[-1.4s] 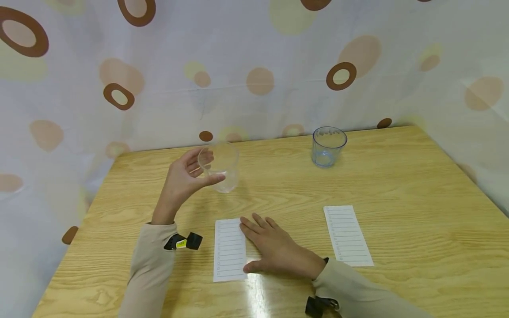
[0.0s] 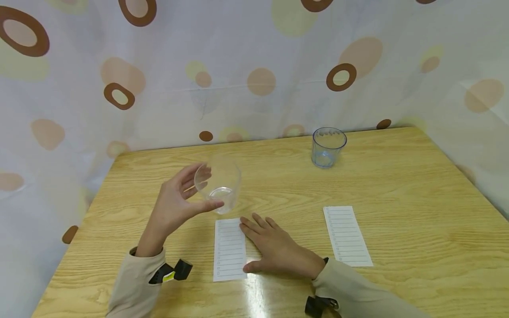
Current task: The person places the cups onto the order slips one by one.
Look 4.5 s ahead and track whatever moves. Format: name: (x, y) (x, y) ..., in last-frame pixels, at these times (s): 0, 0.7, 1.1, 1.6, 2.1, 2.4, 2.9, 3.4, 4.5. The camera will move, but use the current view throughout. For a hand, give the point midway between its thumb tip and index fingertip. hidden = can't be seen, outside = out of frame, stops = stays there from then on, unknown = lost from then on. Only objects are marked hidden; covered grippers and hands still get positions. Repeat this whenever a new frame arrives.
clear plastic cup: (220, 185) (219, 192) (218, 194) (215, 206) (219, 215) (221, 222) (223, 228) (224, 234) (224, 235)
left hand: (221, 181) (222, 189) (221, 192) (217, 200) (221, 210) (222, 216) (226, 225) (226, 229) (226, 232)

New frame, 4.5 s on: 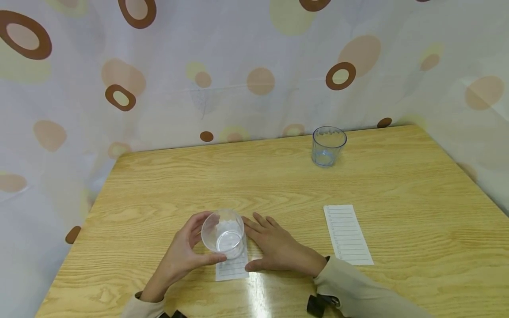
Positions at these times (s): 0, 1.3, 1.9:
left hand: (227, 231) (312, 236) (345, 230)
right hand: (250, 243) (343, 178) (342, 148)

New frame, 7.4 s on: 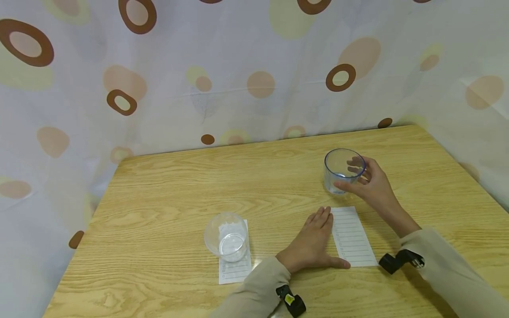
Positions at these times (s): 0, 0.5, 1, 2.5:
blue-tinted transparent cup: hidden (346, 177) (351, 181) (358, 212)

